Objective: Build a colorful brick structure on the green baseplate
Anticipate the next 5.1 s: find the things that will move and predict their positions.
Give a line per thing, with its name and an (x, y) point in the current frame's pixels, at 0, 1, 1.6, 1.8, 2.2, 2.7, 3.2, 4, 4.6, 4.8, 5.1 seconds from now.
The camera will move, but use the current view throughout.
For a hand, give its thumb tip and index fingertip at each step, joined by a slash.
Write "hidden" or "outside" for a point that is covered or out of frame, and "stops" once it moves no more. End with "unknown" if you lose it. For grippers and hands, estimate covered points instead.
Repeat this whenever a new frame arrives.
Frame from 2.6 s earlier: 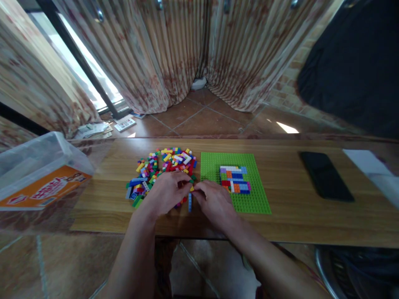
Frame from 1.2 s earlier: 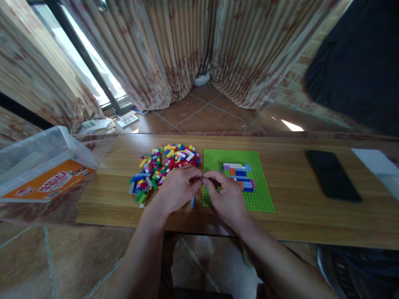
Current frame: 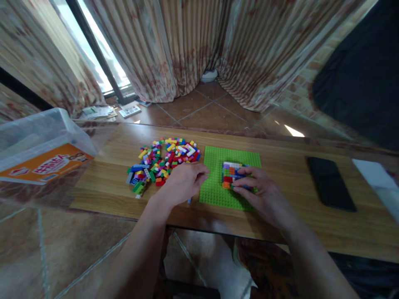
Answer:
left hand: (205, 176)/(209, 180) (204, 176)/(208, 180) (181, 155)/(187, 155) (174, 152)/(180, 154) (172, 155)/(181, 153) (173, 155)/(180, 155) (171, 154)/(177, 156) (164, 152)/(171, 155) (169, 154)/(174, 156) stops
right hand: (235, 188)/(233, 188) (233, 185)/(233, 190) (233, 183)/(229, 186) (212, 192)/(207, 195) (197, 186)/(192, 180) (189, 184)/(189, 184) (193, 184)/(189, 184) (166, 203)/(164, 191) (166, 204)/(165, 189) (166, 203)/(166, 191) (168, 198)/(167, 191)

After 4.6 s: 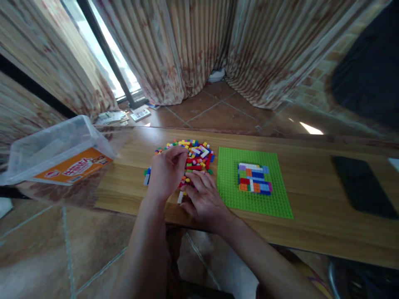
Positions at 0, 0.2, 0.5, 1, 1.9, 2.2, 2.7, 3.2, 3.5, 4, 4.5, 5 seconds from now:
long white brick: (180, 198) (180, 198) (182, 197) (182, 197) (193, 182) (201, 174) (201, 178) (208, 178) (212, 178) (219, 178) (271, 186) (264, 189)
left hand: (185, 155)/(190, 157) (185, 155)/(189, 157) (184, 156)/(189, 158) (185, 156)/(191, 159) (200, 171)/(201, 175) (202, 172)/(202, 180) (201, 175)/(200, 183) (200, 171)/(198, 179) (200, 170)/(200, 178) (224, 175)/(227, 169) (243, 178)/(243, 173) (251, 182)/(244, 163)
right hand: (182, 205)/(181, 190) (182, 204)/(182, 192) (184, 199)/(183, 192) (189, 201)/(185, 190) (198, 181)/(198, 176) (204, 177)/(203, 174) (205, 178)/(201, 178) (208, 176)/(206, 176) (210, 175)/(207, 177) (220, 180)/(214, 178) (279, 188)/(272, 187) (272, 190)/(268, 192)

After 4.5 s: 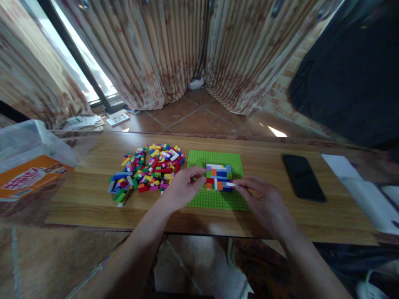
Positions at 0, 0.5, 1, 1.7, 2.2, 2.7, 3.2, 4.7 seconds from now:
green baseplate with brick structure: (216, 179) (216, 179) (216, 179) (218, 178) (227, 179) (228, 189) (220, 194) (220, 194)
left hand: (206, 179)/(208, 174) (215, 182)/(209, 165) (221, 184)/(210, 162) (210, 174)/(204, 157) (219, 184)/(219, 169) (215, 187)/(214, 194) (212, 185)/(211, 190) (153, 167)/(157, 168)
right hand: (236, 186)/(231, 186) (233, 188)/(230, 190) (230, 188)/(232, 190) (234, 180)/(232, 178) (251, 166)/(244, 169) (242, 169)/(235, 174) (230, 178)/(230, 175) (230, 175)/(231, 177)

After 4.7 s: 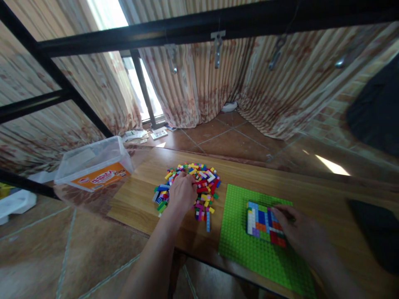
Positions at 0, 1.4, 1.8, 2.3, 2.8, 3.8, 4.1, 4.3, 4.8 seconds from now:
long red brick: hidden (242, 188) (245, 191) (244, 188) (243, 188) (223, 190) (239, 198) (271, 195) (257, 202)
left hand: (192, 184)/(195, 185) (244, 194)/(241, 199) (247, 196)/(242, 202) (247, 192)/(241, 201) (246, 194)/(241, 203) (220, 185)/(219, 201) (237, 191)/(235, 206) (240, 195)/(241, 202) (247, 202)/(247, 194)
right hand: (273, 209)/(272, 211) (252, 194)/(247, 197) (246, 193)/(246, 203) (249, 194)/(245, 200) (239, 193)/(233, 193) (241, 185)/(237, 177) (246, 202)/(240, 197) (277, 200)/(271, 197) (266, 205)/(258, 203)

